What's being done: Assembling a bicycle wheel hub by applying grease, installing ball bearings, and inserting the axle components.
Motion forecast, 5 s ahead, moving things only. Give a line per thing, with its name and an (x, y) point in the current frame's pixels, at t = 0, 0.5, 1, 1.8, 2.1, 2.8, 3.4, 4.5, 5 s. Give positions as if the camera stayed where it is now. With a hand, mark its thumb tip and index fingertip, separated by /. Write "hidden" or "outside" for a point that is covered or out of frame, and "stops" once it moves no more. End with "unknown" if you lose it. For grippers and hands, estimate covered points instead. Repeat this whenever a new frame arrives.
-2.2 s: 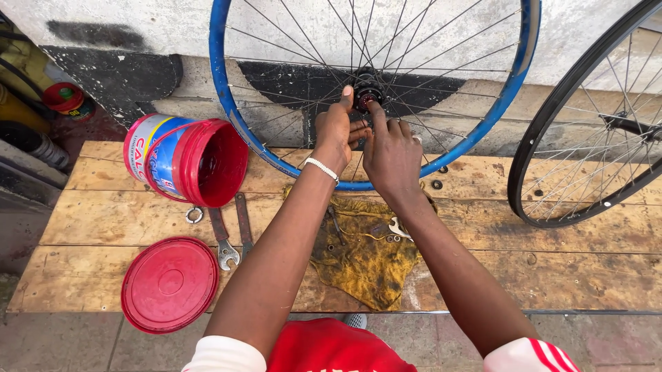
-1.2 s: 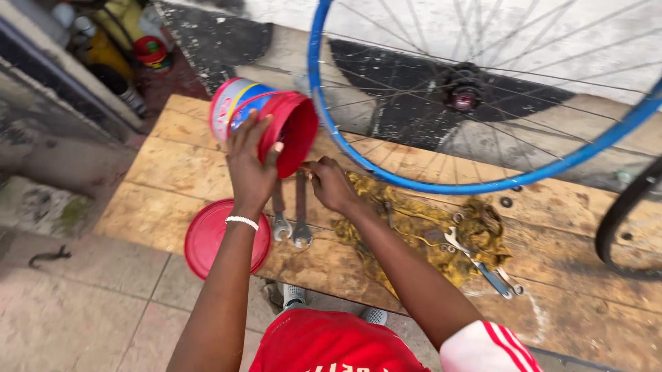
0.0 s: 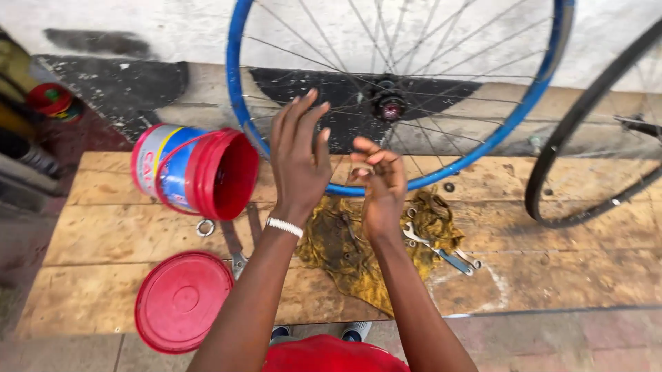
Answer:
left hand: (323, 127)/(328, 105) (350, 110)/(370, 82) (374, 242)/(376, 216) (367, 230)/(368, 217) (382, 123)/(382, 87) (388, 122)/(413, 103) (400, 112)/(416, 113) (401, 120)/(416, 115) (403, 117)/(413, 117)
right hand: (363, 171)/(369, 163) (390, 149)/(407, 140) (389, 249)/(382, 242) (402, 241)/(396, 231) (410, 183)/(413, 170) (425, 154)/(431, 139) (416, 156)/(411, 130) (422, 142)/(409, 120) (425, 141)/(409, 118)

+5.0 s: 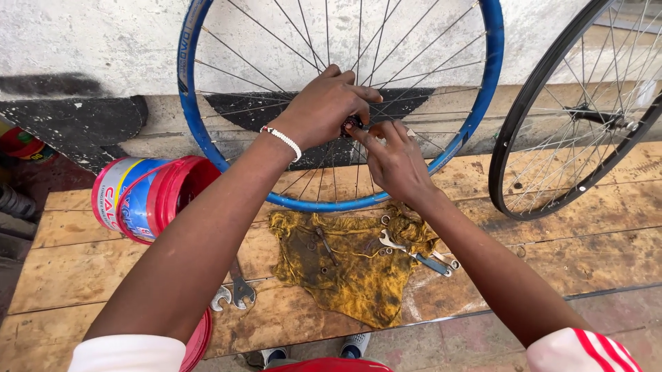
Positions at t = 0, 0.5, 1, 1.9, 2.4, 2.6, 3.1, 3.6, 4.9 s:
small yellow rag: (412, 225) hidden hidden (376, 139) (342, 140) (338, 143) (339, 153) (341, 149) (338, 171)
left hand: (350, 128)/(360, 127) (351, 127)/(364, 124) (350, 131)/(366, 127) (328, 120)/(345, 99) (325, 104)/(337, 95) (326, 101)/(339, 95) (329, 100)/(344, 93) stops
right hand: (374, 148)/(354, 128) (361, 153)/(354, 128) (355, 163)/(353, 138) (382, 125)/(396, 103) (339, 126)/(345, 120) (343, 111)/(348, 123) (355, 124)/(360, 139) (357, 136)/(358, 112) (354, 152)/(340, 138)

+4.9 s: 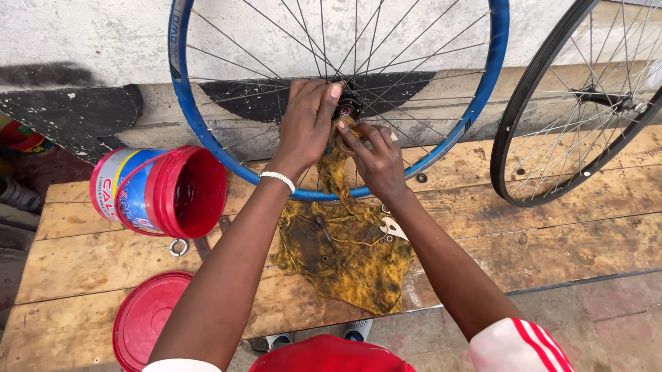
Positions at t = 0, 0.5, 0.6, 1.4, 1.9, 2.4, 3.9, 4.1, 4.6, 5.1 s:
small yellow rag: (337, 160) (339, 143) (341, 146) (352, 190) (359, 194) (364, 201) (389, 219) stops
dark metal axle: (325, 230) (325, 230) (325, 230) (325, 230) hidden hidden (336, 236) (343, 230) hidden hidden
small black hub ring: (323, 258) (323, 258) (323, 258) hidden hidden hidden (310, 232) (312, 229) (319, 230) (322, 230)
left hand: (330, 86)/(343, 82) (334, 87)/(344, 80) (334, 87)/(345, 81) (330, 191)/(326, 185) (346, 184)/(346, 188) (353, 191)/(355, 194) (309, 230)/(314, 221) (303, 231)/(306, 224) (313, 231)/(313, 229) (319, 232)/(318, 221)
right hand: (354, 140)/(339, 126) (354, 127)/(353, 102) (359, 133)/(353, 103) (372, 209)/(374, 198) (354, 196)/(359, 177) (369, 195)/(363, 188) (332, 223)/(332, 213) (346, 214)/(343, 207) (321, 227)/(317, 224) (322, 227)/(319, 224)

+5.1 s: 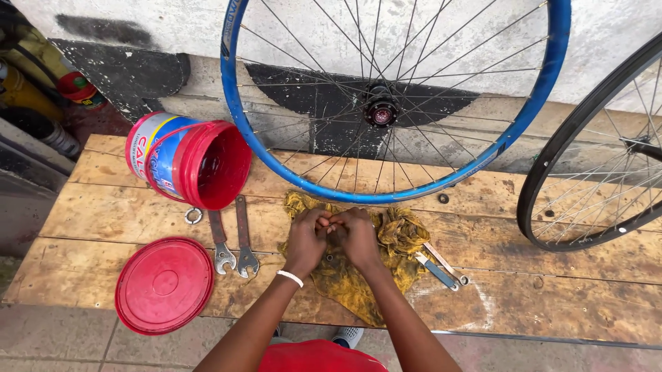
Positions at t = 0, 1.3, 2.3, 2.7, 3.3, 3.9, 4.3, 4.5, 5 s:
blue-handled wrench: (434, 270) (434, 270) (434, 270) (434, 270) (434, 270) (434, 270) (434, 270) (434, 270) (416, 248)
metal ring spanner: (440, 258) (440, 258) (440, 258) (440, 258) (440, 258) (432, 233) (453, 220) (445, 227) (456, 230)
small black hub ring: (331, 227) (382, 111) (383, 109) (381, 108) hidden hidden hidden hidden hidden
left hand: (328, 229)/(329, 218) (375, 108)/(369, 100) (379, 108)/(375, 92) (379, 108)/(380, 90) (382, 115)/(385, 96) (413, 234)/(418, 218) (387, 203)/(392, 199) (399, 206)/(407, 197) (391, 235)/(395, 233)
right hand: (332, 225)/(329, 221) (390, 113)/(400, 111) (392, 112)/(404, 109) (386, 114)/(399, 109) (420, 148)/(419, 140) (427, 244)/(432, 238) (437, 229)/(440, 216) (433, 229)/(432, 219) (415, 260)/(420, 249)

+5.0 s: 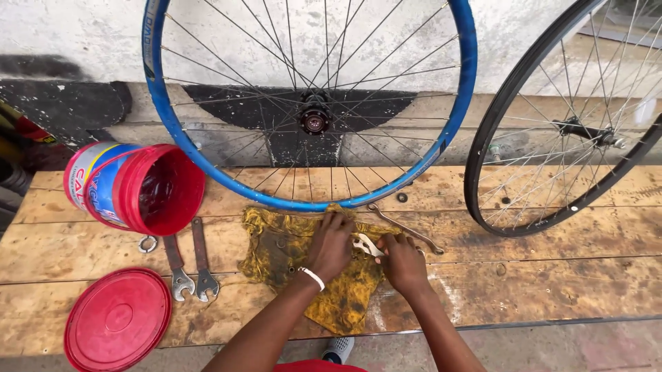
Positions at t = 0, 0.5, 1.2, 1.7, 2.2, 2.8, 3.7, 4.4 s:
blue-handled wrench: (374, 249) (359, 214) (325, 138) (319, 130) (322, 130) (342, 164) (380, 234) (380, 234)
left hand: (348, 239)/(352, 236) (324, 205)/(327, 209) (317, 128)/(300, 111) (323, 133)/(299, 109) (327, 136)/(300, 113) (332, 151)/(290, 99) (282, 245)/(281, 241) (284, 247)/(281, 243)
right hand: (378, 261)/(382, 249) (404, 245)/(407, 241) (334, 154)/(331, 142) (327, 162)/(338, 140) (330, 159)/(339, 137) (344, 174)/(351, 178) (340, 217)/(340, 217) (302, 229)/(303, 225)

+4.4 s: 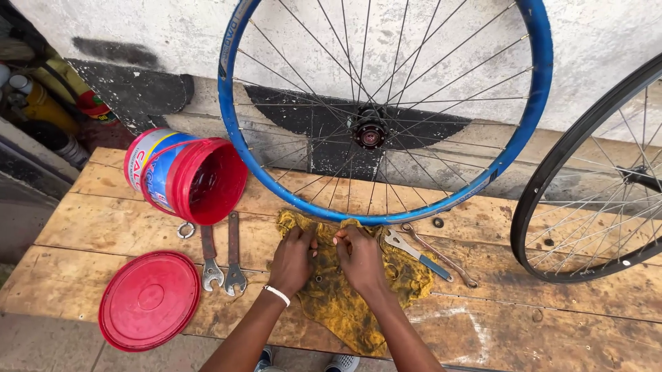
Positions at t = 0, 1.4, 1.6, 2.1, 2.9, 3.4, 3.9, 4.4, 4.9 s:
blue-rimmed bicycle wheel: (369, 129) (369, 129) (369, 129) (376, 126) (342, 170) (324, 219) (316, 229) (334, 230) (404, 162)
thin dark metal ring: (313, 248) (333, 210) (365, 195) hidden hidden hidden hidden hidden (482, 144)
left hand: (316, 254)/(314, 249) (329, 200)/(332, 197) (334, 170)/(336, 168) (374, 99)/(335, 135) (340, 156)/(346, 180) (300, 222)/(317, 216) (277, 260)/(292, 210) (296, 252)/(309, 198) (115, 211)/(113, 207)
right hand: (340, 238)/(340, 235) (337, 218)/(337, 209) (370, 200)/(362, 194) (417, 145)/(407, 147) (389, 201)/(385, 209) (401, 295)/(390, 285) (537, 334)/(533, 332) (382, 237)/(373, 228) (490, 151)/(475, 147)

